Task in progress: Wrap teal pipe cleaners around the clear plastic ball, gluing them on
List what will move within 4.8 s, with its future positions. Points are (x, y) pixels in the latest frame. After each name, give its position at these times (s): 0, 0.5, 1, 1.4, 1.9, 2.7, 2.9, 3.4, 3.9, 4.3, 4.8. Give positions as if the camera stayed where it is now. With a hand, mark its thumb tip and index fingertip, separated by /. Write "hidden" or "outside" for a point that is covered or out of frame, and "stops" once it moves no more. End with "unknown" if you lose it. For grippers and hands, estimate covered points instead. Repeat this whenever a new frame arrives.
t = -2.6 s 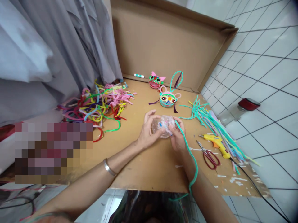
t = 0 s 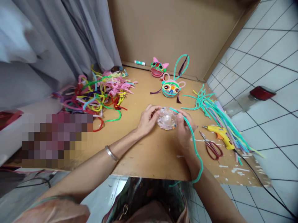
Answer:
clear plastic ball: (166, 119) (167, 119) (167, 119) (166, 119) (163, 118) (164, 119) (164, 118) (163, 118) (163, 120) (163, 120) (161, 113)
long teal pipe cleaner: (199, 158) (198, 159) (198, 160) (198, 163) (192, 164) (187, 163) (187, 163) (188, 162) (188, 161) (189, 160) (184, 158)
left hand: (160, 111)/(162, 109) (169, 129)/(167, 106) (163, 130)/(170, 109) (162, 130)/(169, 109) (164, 129)/(167, 109) (164, 127)/(169, 110) (164, 127)/(169, 109) (164, 127)/(168, 107) (167, 125)/(167, 107) (168, 126)/(171, 111) (158, 106)/(158, 102)
right hand: (180, 114)/(176, 111) (177, 115)/(173, 113) (179, 114)/(177, 113) (176, 116)/(172, 114) (174, 120)/(170, 120) (173, 120)/(169, 121) (173, 120)/(168, 120) (173, 119)/(168, 117) (171, 118)/(168, 115) (172, 118)/(168, 115) (171, 123)/(164, 120)

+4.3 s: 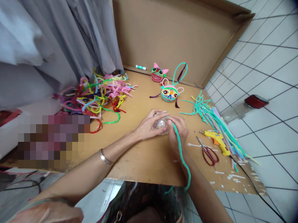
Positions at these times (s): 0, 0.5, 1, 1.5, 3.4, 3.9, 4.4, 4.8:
clear plastic ball: (161, 124) (159, 117) (157, 114) (152, 109) hidden hidden hidden (161, 123)
long teal pipe cleaner: (185, 165) (179, 163) (177, 171) (190, 162) (155, 122) (153, 122) (161, 119) (157, 144)
left hand: (166, 130)/(169, 115) (157, 110)/(156, 106) (147, 103)/(157, 111) (143, 106)/(155, 107) unknown
right hand: (170, 122)/(165, 119) (168, 128)/(162, 125) (166, 128)/(159, 126) (168, 122)/(167, 119) (168, 127)/(167, 127) (167, 127)/(167, 129) (173, 119)/(173, 122) (183, 114)/(181, 118)

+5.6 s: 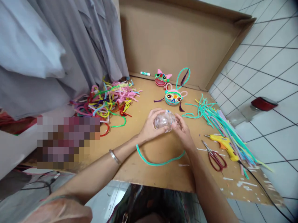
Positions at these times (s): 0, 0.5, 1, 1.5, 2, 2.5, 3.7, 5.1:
clear plastic ball: (164, 121) (168, 129) (169, 129) (170, 125) (162, 119) (164, 122) (164, 122) (166, 119)
left hand: (168, 128)/(166, 113) (165, 120)/(165, 120) (164, 120)/(163, 122) (165, 120)/(165, 114) (166, 124)/(162, 108) (168, 129)/(165, 111) (166, 127)/(165, 113) (167, 124)/(160, 111)
right hand: (172, 123)/(174, 114) (167, 132)/(172, 116) (167, 133)/(173, 119) (168, 132)/(175, 116) (171, 125)/(171, 122) (169, 128)/(168, 131) (170, 129)/(169, 132) (178, 123)/(174, 123)

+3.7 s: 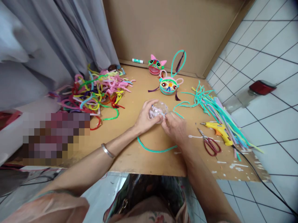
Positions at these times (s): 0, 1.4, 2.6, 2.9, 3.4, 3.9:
clear plastic ball: (158, 112) (160, 109) (167, 116) (159, 108) (162, 117) (166, 113)
left hand: (161, 116)/(159, 102) (161, 113)/(154, 100) (163, 113)/(160, 106) (150, 100)/(161, 106) (153, 102)/(164, 120) (169, 129)/(163, 99)
right hand: (165, 118)/(164, 121) (173, 111)/(169, 113) (182, 106)/(177, 105) (162, 120)/(176, 96) (158, 128)/(163, 105) (165, 119)/(170, 104)

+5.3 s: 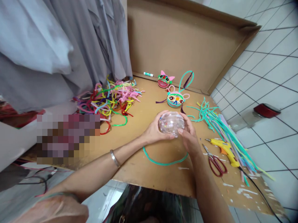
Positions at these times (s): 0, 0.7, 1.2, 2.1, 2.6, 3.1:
left hand: (175, 138)/(169, 112) (168, 131)/(171, 116) (163, 131)/(171, 120) (163, 134)/(171, 121) (163, 133)/(172, 123) (162, 134)/(175, 125)
right hand: (178, 129)/(180, 115) (170, 129)/(172, 119) (174, 127)/(170, 125) (178, 127)/(172, 127) (177, 128)/(172, 128) (178, 128)/(175, 129)

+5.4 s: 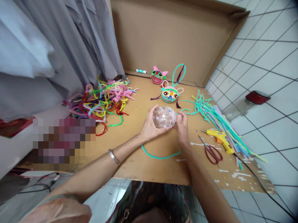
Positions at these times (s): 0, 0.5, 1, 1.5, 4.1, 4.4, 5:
clear plastic ball: (164, 118) (167, 120) (166, 118) (164, 119) (173, 119) (165, 112) (166, 115)
left hand: (170, 129)/(158, 106) (170, 132)/(163, 112) (168, 128)/(163, 113) (168, 129)/(161, 111) (177, 128)/(169, 112) (170, 119)/(159, 106) (170, 120)/(161, 106)

